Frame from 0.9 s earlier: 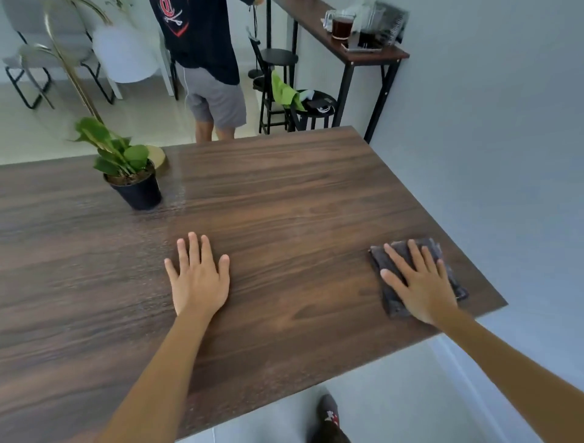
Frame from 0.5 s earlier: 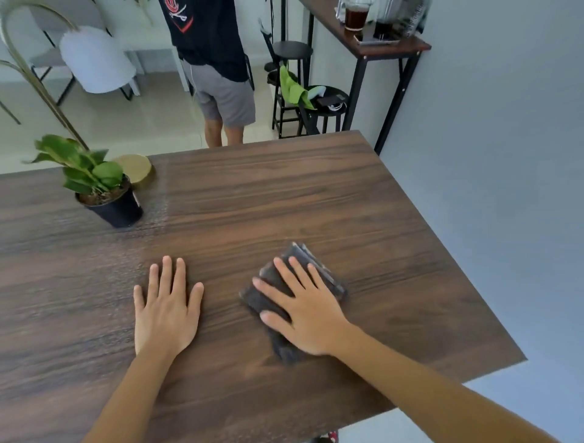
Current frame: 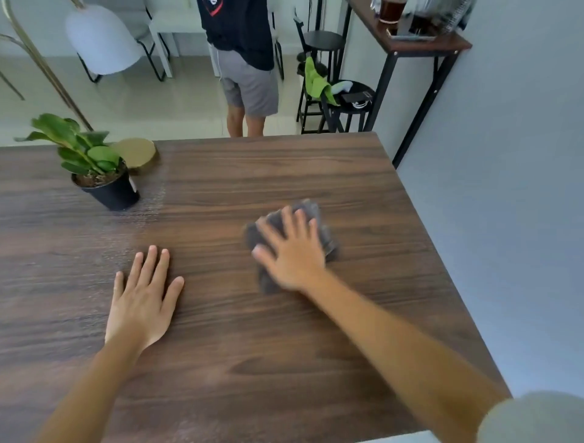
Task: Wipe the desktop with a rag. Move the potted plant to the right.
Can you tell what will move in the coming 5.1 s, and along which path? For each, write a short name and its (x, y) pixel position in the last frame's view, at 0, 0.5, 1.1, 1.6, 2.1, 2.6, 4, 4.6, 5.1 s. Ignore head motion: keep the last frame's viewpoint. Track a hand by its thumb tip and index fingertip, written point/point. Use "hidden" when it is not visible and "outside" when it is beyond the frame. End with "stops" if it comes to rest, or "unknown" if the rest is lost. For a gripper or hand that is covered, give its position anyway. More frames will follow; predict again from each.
dark gray folded rag: (290, 245) (344, 219) (322, 212) (403, 233) (454, 346) (371, 161) (226, 404) (460, 384) hidden
left hand: (176, 279)/(160, 250) (177, 278)/(161, 251) (212, 248)/(197, 228) (220, 247)/(199, 228) (219, 249)/(199, 229) (219, 248)/(199, 226) (150, 327)/(148, 293) (154, 331)/(151, 296) (82, 211)/(66, 205)
right hand: (260, 248)/(266, 221) (313, 214)/(323, 194) (290, 210)/(297, 190) (379, 226)/(376, 204) (428, 343)/(424, 306) (350, 157)/(357, 144) (182, 411)/(202, 355) (415, 369)/(426, 321) (207, 218)/(202, 213)

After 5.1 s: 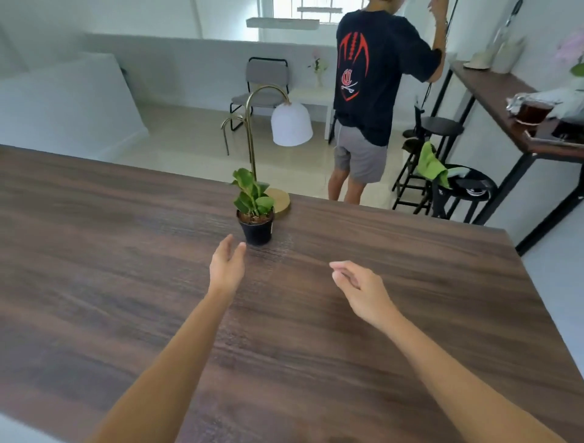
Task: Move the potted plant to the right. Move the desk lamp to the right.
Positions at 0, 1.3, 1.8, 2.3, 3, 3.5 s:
green plant in black pot: (255, 215) (508, 217) (511, 222) stops
brass desk lamp with white shade: (265, 151) (265, 151) (265, 151) (265, 151) (315, 165) (439, 188)
left hand: (243, 243)/(230, 234) (505, 217)/(506, 211) (420, 210)/(410, 204) (273, 217)/(249, 202) (304, 223)/(292, 203) (404, 246)/(393, 224)
right hand: (335, 277)/(329, 270) (518, 229)/(513, 223) (468, 228)/(467, 226) (287, 192)/(286, 193) (311, 209)/(319, 199) (416, 249)/(436, 233)

